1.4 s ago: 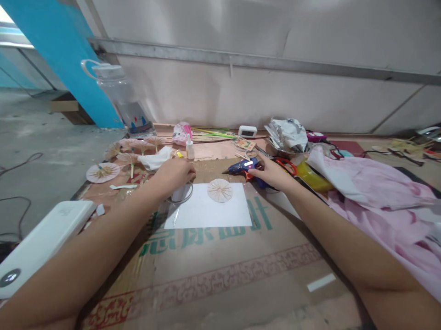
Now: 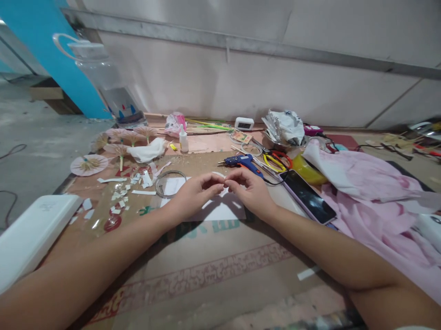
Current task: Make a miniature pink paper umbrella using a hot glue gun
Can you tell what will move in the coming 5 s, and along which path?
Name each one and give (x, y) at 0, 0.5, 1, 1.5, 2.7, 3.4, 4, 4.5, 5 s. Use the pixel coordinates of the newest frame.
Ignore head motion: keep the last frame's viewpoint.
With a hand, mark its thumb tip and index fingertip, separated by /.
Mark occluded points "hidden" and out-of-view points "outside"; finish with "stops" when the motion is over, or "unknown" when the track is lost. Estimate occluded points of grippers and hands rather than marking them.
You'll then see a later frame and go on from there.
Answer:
left hand: (224, 186)/(226, 188) (220, 186)/(222, 188) (195, 159)/(200, 157) (185, 151)/(188, 147) (219, 182)/(215, 187) (201, 164)/(205, 160) (211, 179)/(209, 171) (214, 188)/(212, 181) (216, 195)/(218, 182)
right hand: (225, 182)/(226, 183) (225, 188)/(221, 186) (229, 177)/(232, 177) (229, 174)/(234, 177) (231, 175)/(233, 177) (230, 175)/(233, 177) (227, 180)/(227, 182) (227, 184)/(225, 187) (224, 191)/(224, 194)

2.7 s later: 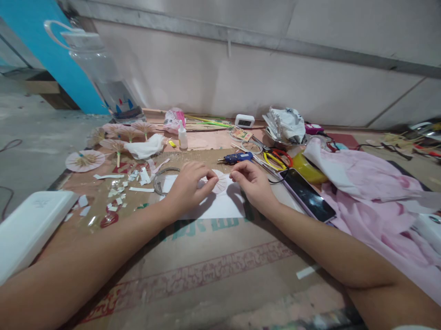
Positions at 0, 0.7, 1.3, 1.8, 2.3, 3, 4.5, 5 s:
left hand: (218, 179)/(214, 185) (200, 161)/(204, 157) (210, 177)/(208, 169) (213, 186)/(211, 179) (215, 193)/(217, 180) stops
right hand: (230, 173)/(233, 174) (230, 173)/(233, 175) (227, 178)/(227, 180) (226, 182)/(225, 185) (223, 189)/(223, 192) (223, 190)/(222, 194) stops

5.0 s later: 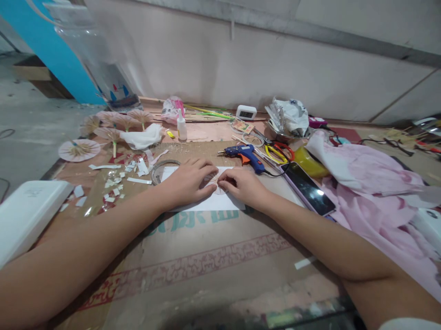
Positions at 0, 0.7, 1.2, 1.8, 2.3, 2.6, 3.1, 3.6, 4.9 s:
left hand: (216, 185)/(217, 174) (215, 186)/(217, 173) (216, 186)/(217, 174) (215, 186)/(217, 174) (216, 186)/(217, 173) (215, 186)/(216, 174) (216, 187)/(217, 190) (216, 178)/(211, 183) (209, 172)/(205, 175)
right hand: (221, 183)/(220, 186) (223, 179)/(223, 191) (225, 178)/(226, 190) (222, 183)/(223, 193) (231, 172)/(227, 185) (230, 169)/(228, 183) (227, 176)/(230, 189) (226, 176)/(232, 189) (249, 161)/(252, 150)

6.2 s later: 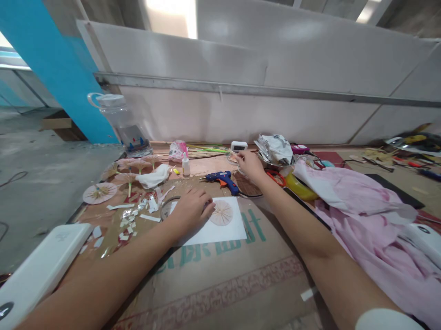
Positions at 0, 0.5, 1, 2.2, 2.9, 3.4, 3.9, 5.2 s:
pink paper umbrella canopy: (221, 214) (221, 214) (220, 214) (221, 206) (220, 197) (221, 196) (225, 210) (215, 205)
long wooden stick: (241, 163) (235, 191) (232, 204) (238, 195) (243, 212) (248, 227) hidden (238, 232)
left hand: (214, 205)/(211, 206) (213, 214)/(213, 210) (216, 223)/(211, 212) (216, 203)/(217, 209) (214, 198)/(216, 200) (214, 199)/(214, 200) (216, 213)/(216, 217) (209, 197)/(209, 188)
right hand: (237, 157)/(236, 159) (236, 193)/(231, 194) (225, 218)/(224, 203) (232, 198)/(228, 194) (230, 207)/(228, 203) (226, 208)/(224, 205) (229, 221)/(226, 217) (221, 208)/(227, 212)

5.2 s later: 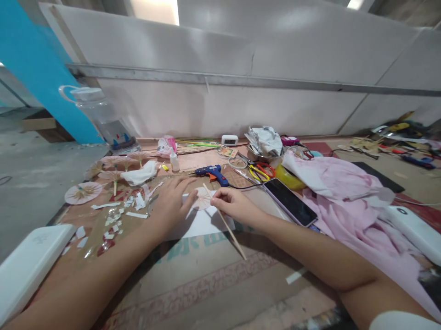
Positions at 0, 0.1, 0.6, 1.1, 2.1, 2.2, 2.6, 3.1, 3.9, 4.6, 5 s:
long wooden stick: (225, 223) (222, 228) (208, 238) (209, 238) (211, 243) stops
yellow-handled pliers: (258, 173) (258, 173) (258, 173) (258, 173) (252, 167) (252, 167) (251, 167) (261, 158) (252, 167) stops
left hand: (196, 191)/(197, 181) (200, 191)/(203, 193) (203, 198)/(201, 207) (203, 198)/(201, 206) (207, 201)/(202, 209) (207, 201)/(203, 209) (209, 202)/(204, 209) (209, 202)/(203, 211) (211, 203)/(204, 211) (207, 200)/(201, 210) (210, 202)/(202, 210)
right hand: (208, 201)/(214, 204) (206, 203)/(212, 206) (255, 185)/(251, 177) (277, 189)/(269, 174) (263, 182)/(256, 180) (262, 182)/(257, 181) (259, 176)/(256, 172) (269, 163)/(266, 162) (265, 179)/(258, 179) unknown

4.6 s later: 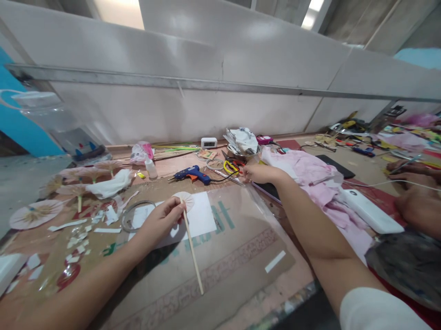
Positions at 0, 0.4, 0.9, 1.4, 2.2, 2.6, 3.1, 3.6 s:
long wooden stick: (192, 247) (192, 247) (192, 249) (193, 248) (214, 219) (219, 215) (215, 209) (215, 209)
coil of metal wire: (139, 216) (139, 216) (139, 216) (139, 216) (139, 216) (137, 215) (143, 209) (144, 208)
left hand: (185, 203)/(181, 214) (188, 205)/(182, 215) (187, 205)/(182, 215) (190, 205)/(183, 214) (181, 206)/(183, 207) (126, 212)/(125, 212) (146, 221)/(153, 202) (146, 222)/(153, 203)

